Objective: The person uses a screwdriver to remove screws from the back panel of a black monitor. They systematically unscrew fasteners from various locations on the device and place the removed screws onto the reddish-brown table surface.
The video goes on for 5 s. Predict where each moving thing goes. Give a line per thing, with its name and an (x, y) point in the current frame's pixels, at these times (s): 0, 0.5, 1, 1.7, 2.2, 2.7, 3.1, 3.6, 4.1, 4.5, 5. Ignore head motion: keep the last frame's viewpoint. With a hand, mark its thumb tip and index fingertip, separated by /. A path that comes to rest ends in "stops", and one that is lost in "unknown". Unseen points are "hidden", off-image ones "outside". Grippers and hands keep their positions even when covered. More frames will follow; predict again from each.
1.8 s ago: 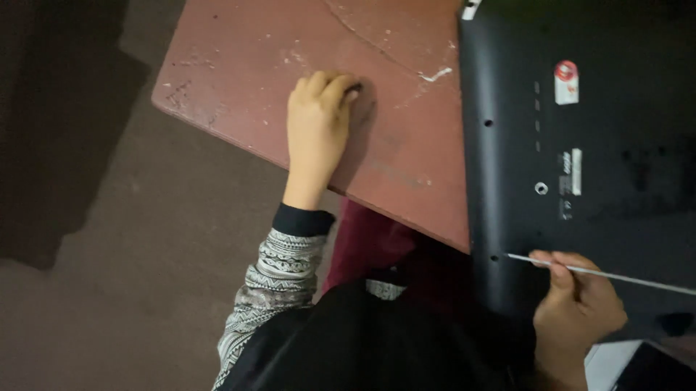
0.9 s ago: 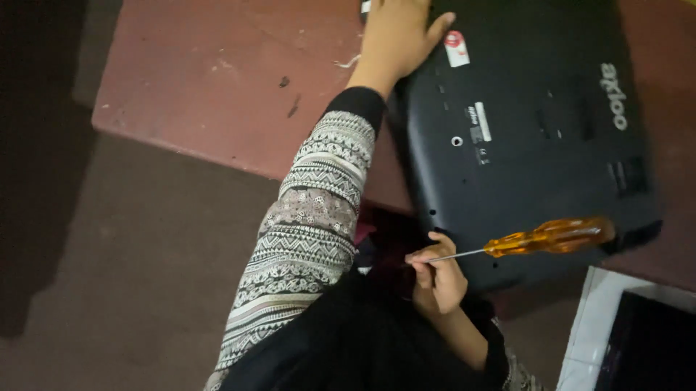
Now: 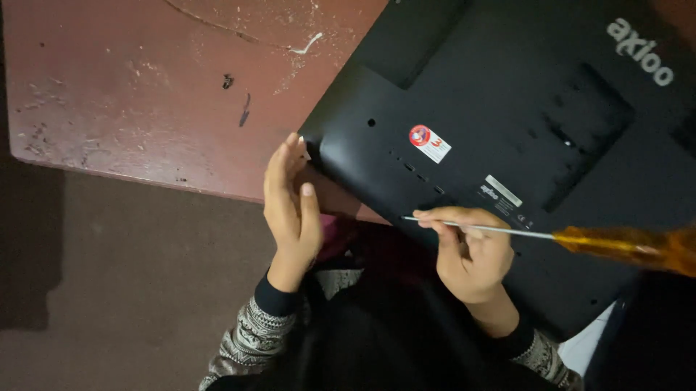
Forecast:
orange-handled screwdriver: (565, 238) (541, 269) (497, 247) (468, 213) (445, 236) (473, 236) (453, 285) (446, 300) (459, 270) (452, 255) (466, 284)
left hand: (304, 183)/(284, 143) (303, 176)/(282, 144) (324, 208)/(325, 167) (436, 265)/(467, 244) (408, 252)/(431, 279) (443, 259)/(463, 258) (409, 253)/(434, 277) (424, 261)/(426, 270) (442, 255)/(426, 262) (433, 245)/(434, 251) (448, 277)/(421, 258)
right hand: (434, 215)/(433, 220) (429, 228)/(442, 235) (428, 221)/(419, 227) (429, 212)/(439, 229) (413, 221)/(416, 225) (425, 220)/(419, 223) (514, 236)/(457, 218) outside outside/(602, 320) (551, 369)/(661, 280) (423, 253)/(428, 258)

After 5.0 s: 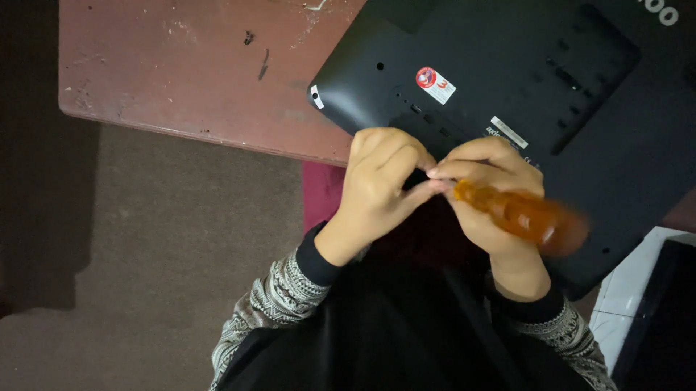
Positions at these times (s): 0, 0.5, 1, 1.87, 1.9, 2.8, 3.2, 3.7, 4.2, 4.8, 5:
black Axioo monitor: (557, 87) (557, 87) (557, 87) (557, 87) (557, 87) (557, 87) (557, 87) (557, 87) (557, 87) (539, 75) (532, 77)
orange-handled screwdriver: (470, 192) (451, 192) (495, 157) (581, 148) (580, 148) (590, 110) (533, 120) (529, 118) (378, 31) (389, 59) (389, 57)
small black screw: hidden hidden hidden (412, 160) (412, 160) (253, 74) (240, 50) (248, 47) stops
left hand: (452, 180)/(426, 172) (426, 162)/(411, 166) (415, 171)/(409, 152) (410, 173)/(389, 156) (410, 172)/(389, 156) (251, 75)/(240, 89) (242, 51)/(231, 56) (241, 47)/(238, 54) (259, 82)/(250, 81) (339, 132)/(298, 44) (352, 134)/(323, 64)
right hand: (429, 169)/(434, 174) (408, 168)/(414, 161) (425, 162)/(425, 142) (444, 150)/(442, 155) (445, 149)/(443, 156) (463, 139)/(458, 140) (458, 140)/(458, 144) (447, 135)/(450, 133) (315, 77)/(307, 85) (318, 83)/(316, 90) (322, 85)/(322, 92)

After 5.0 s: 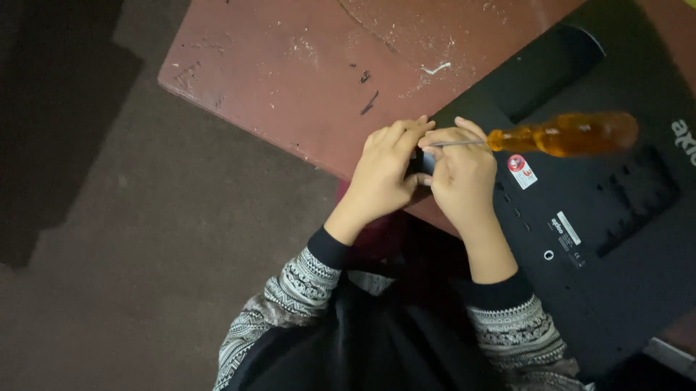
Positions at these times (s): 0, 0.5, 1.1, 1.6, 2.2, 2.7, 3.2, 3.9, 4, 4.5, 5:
black Axioo monitor: (604, 190) (596, 213) stops
orange-handled screwdriver: (500, 140) (480, 216) (440, 228) (444, 236) (438, 238) (449, 219) (456, 241) (460, 251) (471, 232) (458, 218) (457, 219)
left hand: (431, 188)/(432, 124) (387, 221)/(390, 182) (429, 229)/(460, 221) (449, 256)/(476, 226) (487, 265)/(438, 240) (425, 265)/(411, 191) (452, 238)/(446, 233) (453, 248)/(434, 217) (448, 255)/(438, 201) (412, 215)/(412, 208) (419, 223)/(403, 210)
right hand: (426, 141)/(424, 147) (419, 212)/(413, 215) (424, 217)/(412, 217) (421, 220)/(413, 220) (418, 219)/(430, 232) (419, 222)/(402, 201) (410, 233)/(414, 210) (406, 222)/(414, 212) (411, 223)/(413, 211) (413, 218)/(407, 209) (413, 210)/(410, 211)

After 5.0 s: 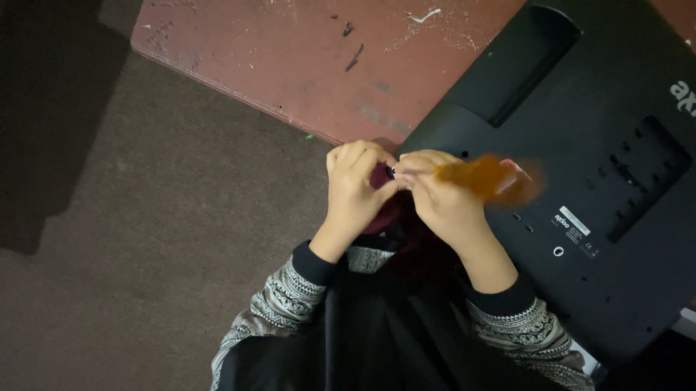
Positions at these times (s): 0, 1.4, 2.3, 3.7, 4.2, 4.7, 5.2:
black Axioo monitor: (607, 177) (607, 177) (615, 182) (611, 126) stops
orange-handled screwdriver: (448, 174) (544, 180) (640, 326) (567, 131) (565, 126) (570, 128) (532, 117)
small black screw: (391, 172) (333, 10) (341, 36) stops
left hand: (410, 182)/(392, 168) (327, 21)/(335, 12) (484, 140)/(498, 107) (396, 178)/(385, 163) (406, 171)/(402, 157) (617, 139)/(682, 87) (568, 224)/(569, 22)
right hand: (402, 167)/(399, 169) (420, 158)/(415, 166) (534, 261)/(543, 266) (459, 142)/(462, 144) (467, 138)/(467, 144) (476, 137)/(462, 140) (473, 133)/(454, 135)

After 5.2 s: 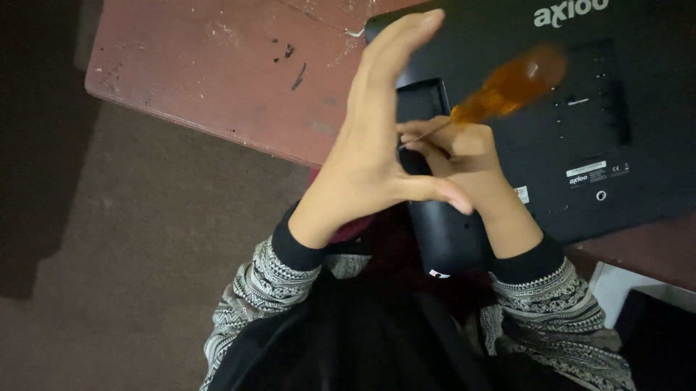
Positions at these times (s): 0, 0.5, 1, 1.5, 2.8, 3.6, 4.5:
orange-handled screwdriver: (465, 112) (461, 138) (475, 123) (461, 148) (545, 105) (553, 226) (675, 242)
small black screw: hidden hidden hidden hidden (261, 28) (277, 43) (277, 43)
left hand: (477, 211)/(432, 26) (440, 134)/(444, 143) (435, 132)/(450, 124) (437, 161)/(405, 108) (265, 48)/(260, 24) (425, 42)/(414, 0) (361, 209)/(345, 175)
right hand: (413, 133)/(398, 137) (413, 138)/(408, 137) (427, 141)/(421, 142) (415, 145)/(399, 139) (439, 123)/(435, 128) (488, 201)/(477, 198) (566, 178)/(570, 185)

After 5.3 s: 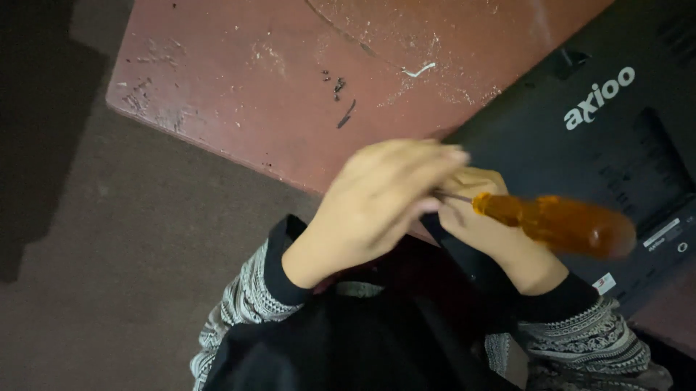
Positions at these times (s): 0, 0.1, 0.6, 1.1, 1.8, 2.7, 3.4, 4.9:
orange-handled screwdriver: (489, 205) (482, 205) (452, 213) (444, 194) (446, 211) (444, 193) (470, 189) (454, 203)
left hand: (442, 197)/(460, 156) (461, 196)/(502, 168) (423, 204)/(446, 206) (482, 280)/(499, 176) (468, 224)/(455, 228) (511, 268)/(461, 229) (452, 214)/(466, 179) (443, 211)/(446, 198)
right hand: (441, 194)/(435, 198) (434, 191)/(435, 194) (419, 217)/(418, 181) (409, 216)/(401, 189) (409, 199)/(421, 197) (415, 184)/(420, 185) (406, 188)/(408, 194) (413, 193)/(412, 188)

